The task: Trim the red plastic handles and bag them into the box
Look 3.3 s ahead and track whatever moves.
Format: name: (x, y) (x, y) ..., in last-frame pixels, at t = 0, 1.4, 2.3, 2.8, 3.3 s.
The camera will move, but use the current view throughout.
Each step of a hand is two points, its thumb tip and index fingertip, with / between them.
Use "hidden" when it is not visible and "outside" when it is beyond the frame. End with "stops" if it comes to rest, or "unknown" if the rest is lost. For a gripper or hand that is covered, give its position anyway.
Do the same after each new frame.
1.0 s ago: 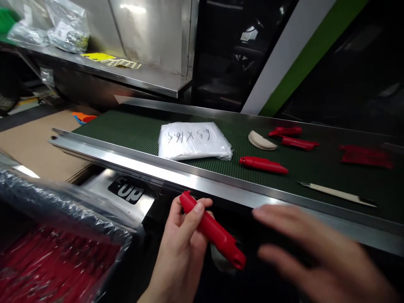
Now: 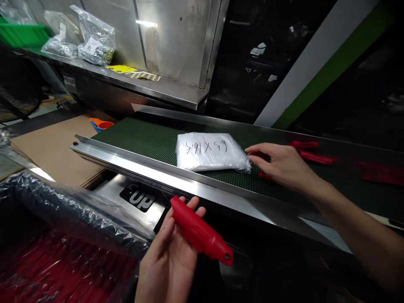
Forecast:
red plastic handle: (201, 231) (209, 256) outside (230, 282) (278, 273)
small clear plastic bag: hidden (243, 169) (240, 264) (245, 275) (254, 285)
left hand: (175, 220)/(182, 201) (237, 237)/(213, 238) (240, 264)/(219, 269) (236, 280)/(227, 249) (233, 253)/(227, 255)
right hand: (248, 158)/(244, 156) (241, 156)/(244, 164) (248, 272)/(257, 284) outside outside/(321, 301)

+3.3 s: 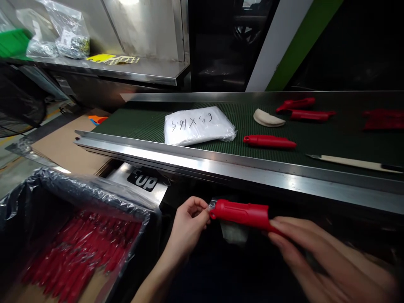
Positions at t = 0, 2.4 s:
red plastic handle: (242, 215) (174, 159)
small clear plastic bag: (230, 230) (190, 165)
left hand: (213, 209)/(209, 211) (176, 170)/(183, 163)
right hand: (281, 244)/(271, 228) (302, 137)/(296, 135)

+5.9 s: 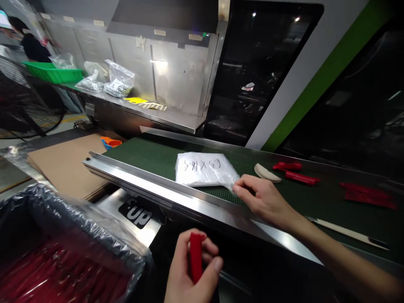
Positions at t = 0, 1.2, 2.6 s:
red plastic handle: hidden (249, 234) (229, 283)
small clear plastic bag: (230, 183) (243, 277) (234, 254)
right hand: (235, 187)/(237, 197) (299, 269)/(289, 261) outside

